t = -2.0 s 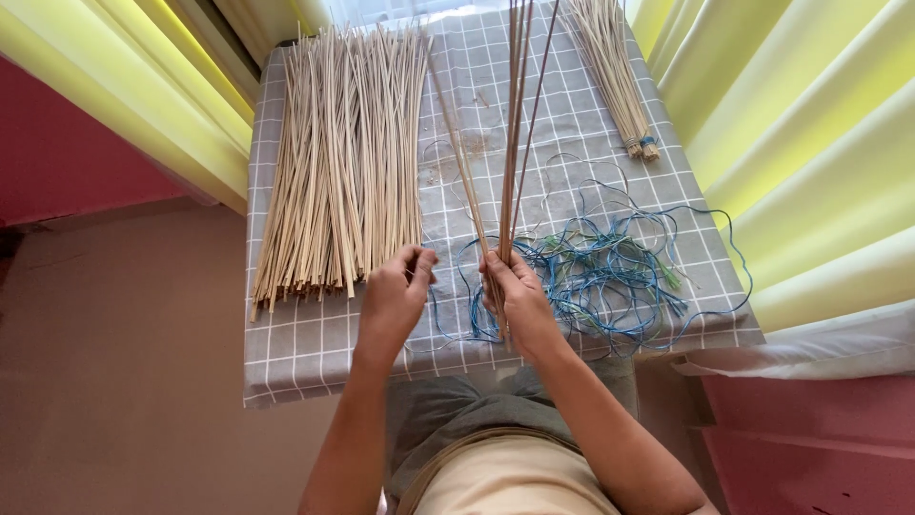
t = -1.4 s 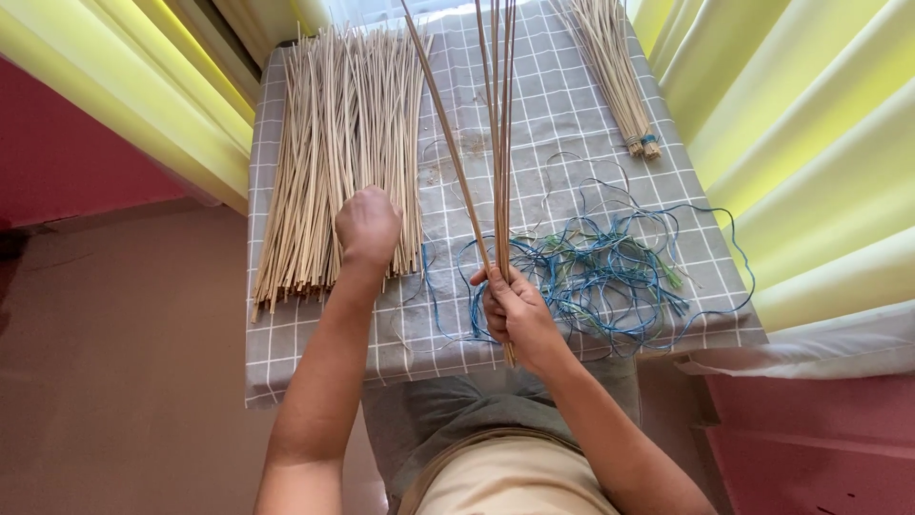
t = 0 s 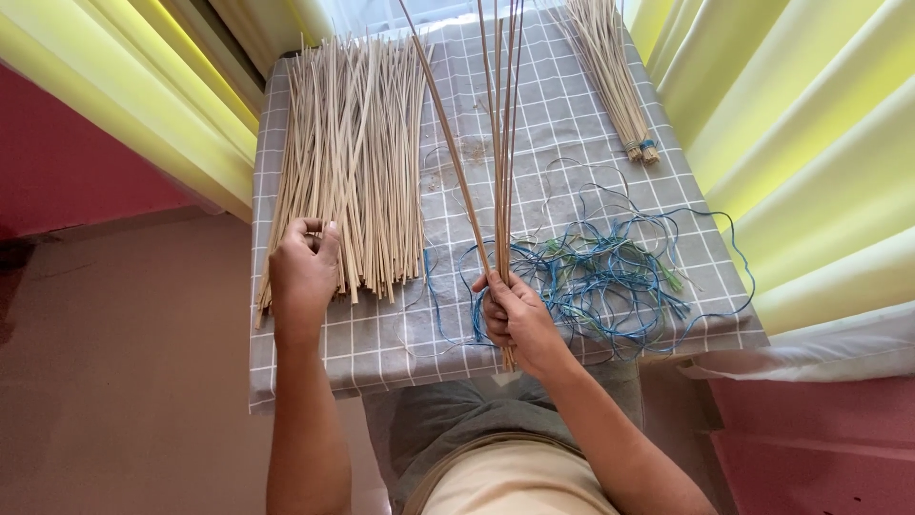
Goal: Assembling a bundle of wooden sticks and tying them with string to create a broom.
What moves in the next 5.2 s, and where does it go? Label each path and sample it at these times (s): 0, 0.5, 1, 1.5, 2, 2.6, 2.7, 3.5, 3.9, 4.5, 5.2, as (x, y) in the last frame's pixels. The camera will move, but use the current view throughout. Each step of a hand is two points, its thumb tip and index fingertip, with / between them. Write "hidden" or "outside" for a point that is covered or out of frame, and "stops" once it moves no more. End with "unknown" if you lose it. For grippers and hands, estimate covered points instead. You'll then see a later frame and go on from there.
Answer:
bundle of thin wooden sticks: (502, 189) (500, 190) (514, 192) (516, 194) (498, 196) (425, 209) (426, 210) (316, 187) (310, 190) (420, 192) (476, 193)
few thin wooden sticks: (340, 150) (362, 155) (466, 188) (469, 197) hidden hidden hidden hidden hidden hidden hidden
left hand: (329, 227)/(325, 230) (358, 229)/(361, 234) (475, 285)/(471, 277) (479, 292)/(475, 287) (486, 302)/(483, 297) (443, 232)/(483, 220) (444, 229)/(475, 228) (406, 229)/(443, 275) (407, 232)/(439, 286) (481, 246)/(489, 302) (396, 208)/(380, 213)
right hand: (495, 272)/(477, 286) (493, 269)/(475, 284) (481, 263)/(476, 264) (478, 270)/(480, 268) (472, 273)/(472, 277) (448, 316)/(453, 343) (447, 319)/(451, 341) (512, 279)/(489, 286) (493, 283)/(467, 305) (468, 335)/(464, 345) (493, 318)/(510, 333)

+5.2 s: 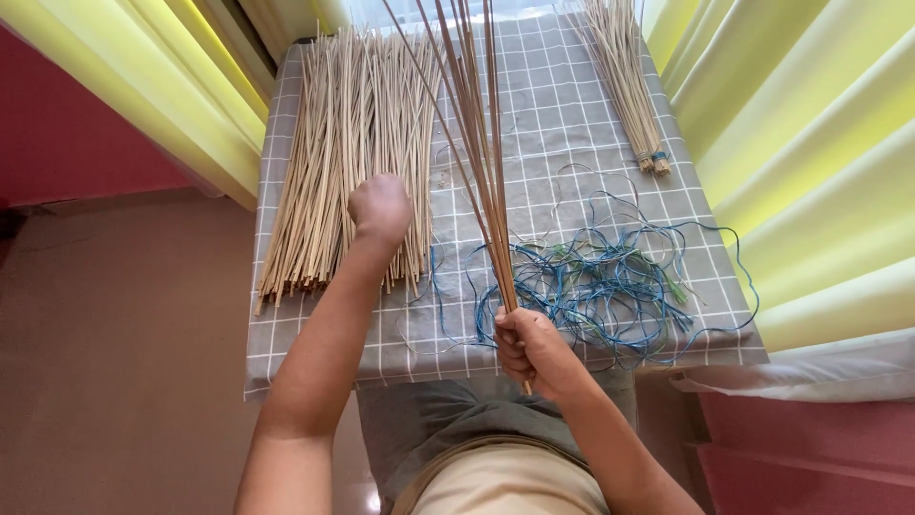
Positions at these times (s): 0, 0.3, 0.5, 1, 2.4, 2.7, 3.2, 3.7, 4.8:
bundle of thin wooden sticks: (489, 193) (497, 193) (501, 193) (519, 184) (523, 186) (526, 184) (531, 186) (515, 185) (508, 183)
few thin wooden sticks: hidden hidden (380, 154) (457, 204) hidden hidden hidden hidden hidden
left hand: (403, 203)/(387, 207) (396, 200)/(379, 205) (393, 192)/(389, 199) (463, 231)/(466, 230) (405, 209)/(387, 207) (408, 212)/(386, 212) (450, 237)/(448, 234) (423, 213)/(408, 215) (471, 248)/(472, 247)
right hand: (499, 319)/(514, 335) (501, 317)/(516, 332) (502, 313)/(515, 329) (485, 278)/(483, 283) (498, 284)/(490, 295) (500, 282)/(491, 295) (505, 270)/(490, 282) (495, 275)/(488, 291) (482, 270)/(474, 277)

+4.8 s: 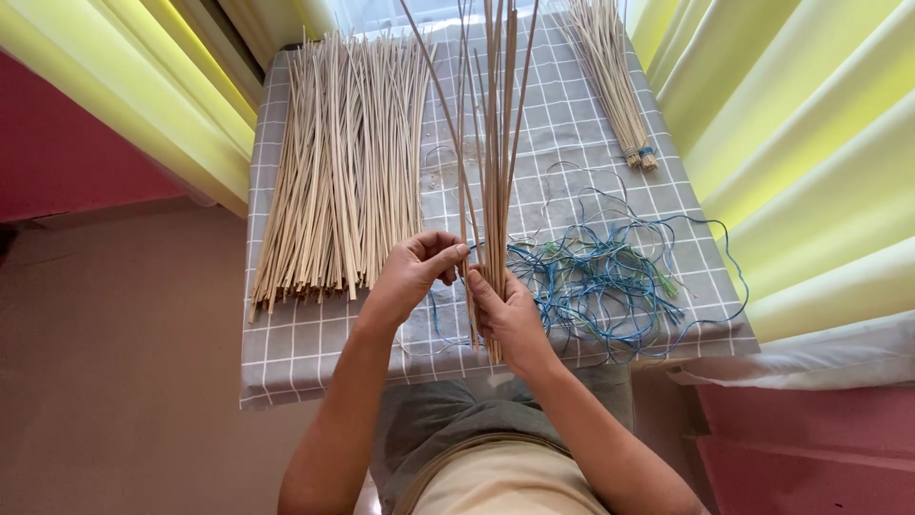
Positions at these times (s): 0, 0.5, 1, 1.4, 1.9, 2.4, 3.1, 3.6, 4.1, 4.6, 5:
bundle of thin wooden sticks: (496, 183) (497, 186) (501, 184) (503, 186) (528, 182) (523, 183) (508, 184) (521, 193) (520, 191) (532, 195) (505, 195)
few thin wooden sticks: hidden hidden hidden (389, 155) (449, 171) (477, 196) (485, 205) hidden hidden hidden hidden
few thin wooden sticks: hidden hidden hidden hidden hidden hidden hidden hidden hidden (393, 172) (455, 198)
left hand: (462, 249)/(463, 248) (421, 215)/(419, 220) (409, 213)/(391, 213) (393, 195)/(390, 201) (451, 251)/(457, 243) (479, 283)/(479, 279) (488, 295)/(486, 289) (396, 204)/(376, 205) (383, 194)/(371, 201) (401, 209)/(399, 202) (467, 254)/(462, 239)
right hand: (473, 270)/(465, 277) (481, 274)/(476, 286) (484, 278)/(480, 291) (484, 280)/(479, 291) (493, 255)/(484, 264) (480, 260)/(479, 263) (482, 267)/(480, 269) (494, 273)/(483, 287) (497, 274)/(480, 290) (502, 267)/(484, 281) (470, 277)/(473, 282)

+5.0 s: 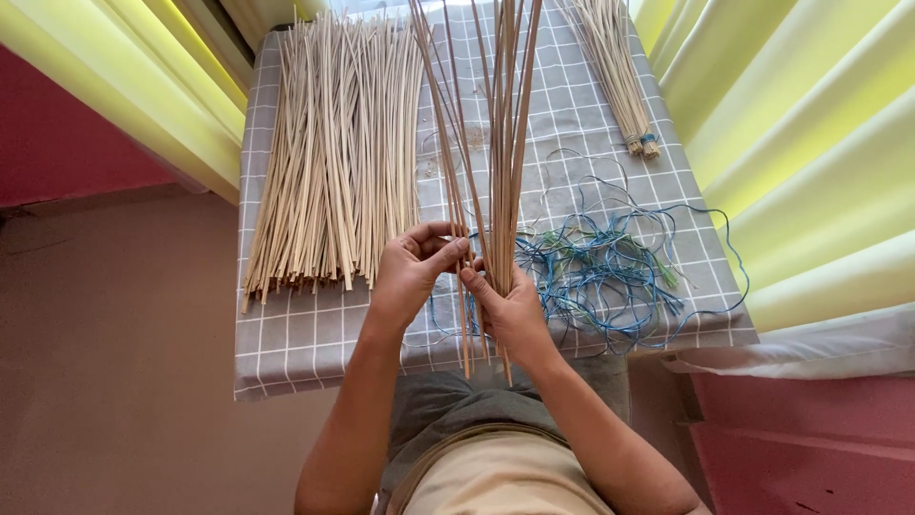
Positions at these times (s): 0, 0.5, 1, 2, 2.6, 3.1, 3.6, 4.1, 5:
bundle of thin wooden sticks: (505, 183) (490, 179) (508, 182) (523, 185) (506, 180) (525, 184) (528, 185) (533, 186) (523, 187)
few thin wooden sticks: hidden hidden hidden (402, 176) (431, 173) (450, 179) (472, 185) hidden hidden
left hand: (465, 244)/(461, 228) (485, 247)/(478, 230) (402, 203)/(386, 203) (400, 191)/(395, 192) (447, 212)/(444, 209) (464, 233)/(462, 227) (485, 244)/(477, 239) (411, 202)/(409, 208) (418, 192)/(417, 201)
right hand: (468, 267)/(472, 272) (468, 268)/(473, 282) (483, 268)/(476, 281) (498, 258)/(484, 274) (467, 248)/(460, 260) (479, 237)/(473, 260) (485, 256)/(474, 269) (502, 258)/(485, 273) (498, 250)/(476, 264)

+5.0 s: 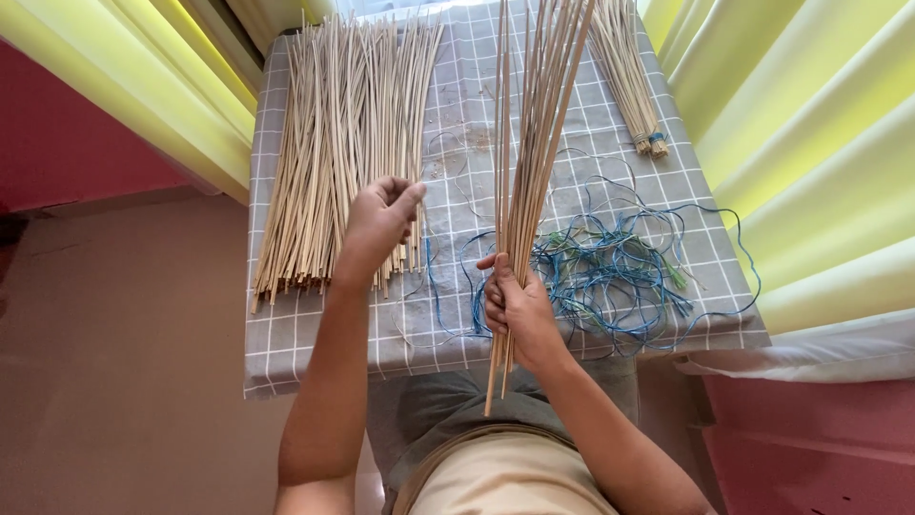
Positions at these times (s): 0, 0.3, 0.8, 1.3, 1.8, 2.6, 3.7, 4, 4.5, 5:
bundle of thin wooden sticks: (526, 189) (502, 184) (512, 185) (514, 185) (517, 187) (527, 187) (516, 189) (519, 188) (520, 187) (530, 188)
left hand: (421, 195)/(421, 203) (466, 217)/(468, 233) (388, 189)/(385, 190) (396, 185)/(379, 191) (371, 174)/(369, 181) (393, 193)/(403, 200) (386, 193)/(390, 192) (390, 194)/(381, 190) (394, 188)/(382, 194) (406, 195)/(411, 201)
right hand: (501, 253)/(479, 266) (477, 264)/(472, 277) (488, 268)/(480, 285) (488, 268)/(480, 285) (484, 267)/(477, 285) (491, 264)/(480, 276) (481, 272)/(474, 291) (483, 272)/(474, 292) (484, 273)/(475, 292) (495, 265)/(483, 283)

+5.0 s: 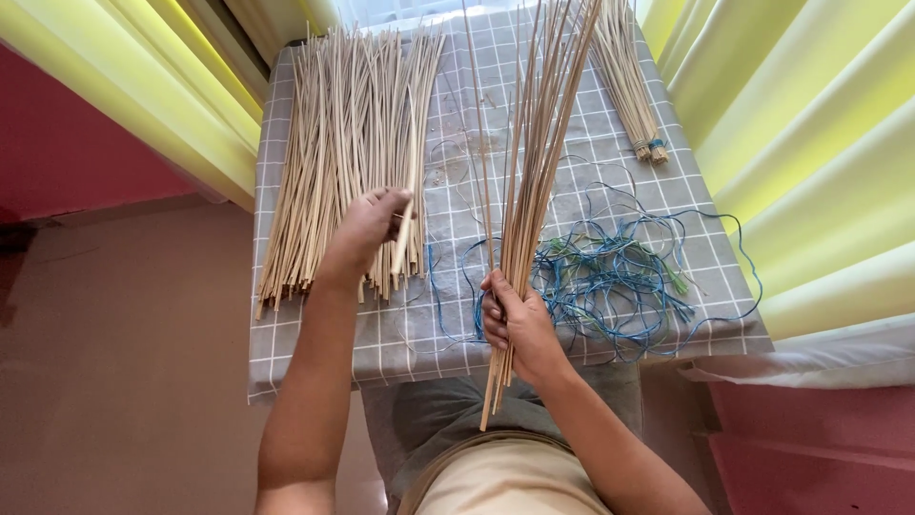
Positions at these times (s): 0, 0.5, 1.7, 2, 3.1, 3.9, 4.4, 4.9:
bundle of thin wooden sticks: (530, 193) (519, 192) (522, 193) (522, 193) (518, 194) (510, 197) stops
thin wooden stick: (412, 164) (487, 215) hidden hidden hidden hidden hidden hidden
left hand: (408, 201)/(413, 207) (441, 235)/(438, 241) (370, 191)/(364, 196) (367, 177)/(362, 188) (380, 194)/(367, 198) (429, 211)/(429, 214) (405, 198)/(397, 197) (399, 195)/(380, 182)

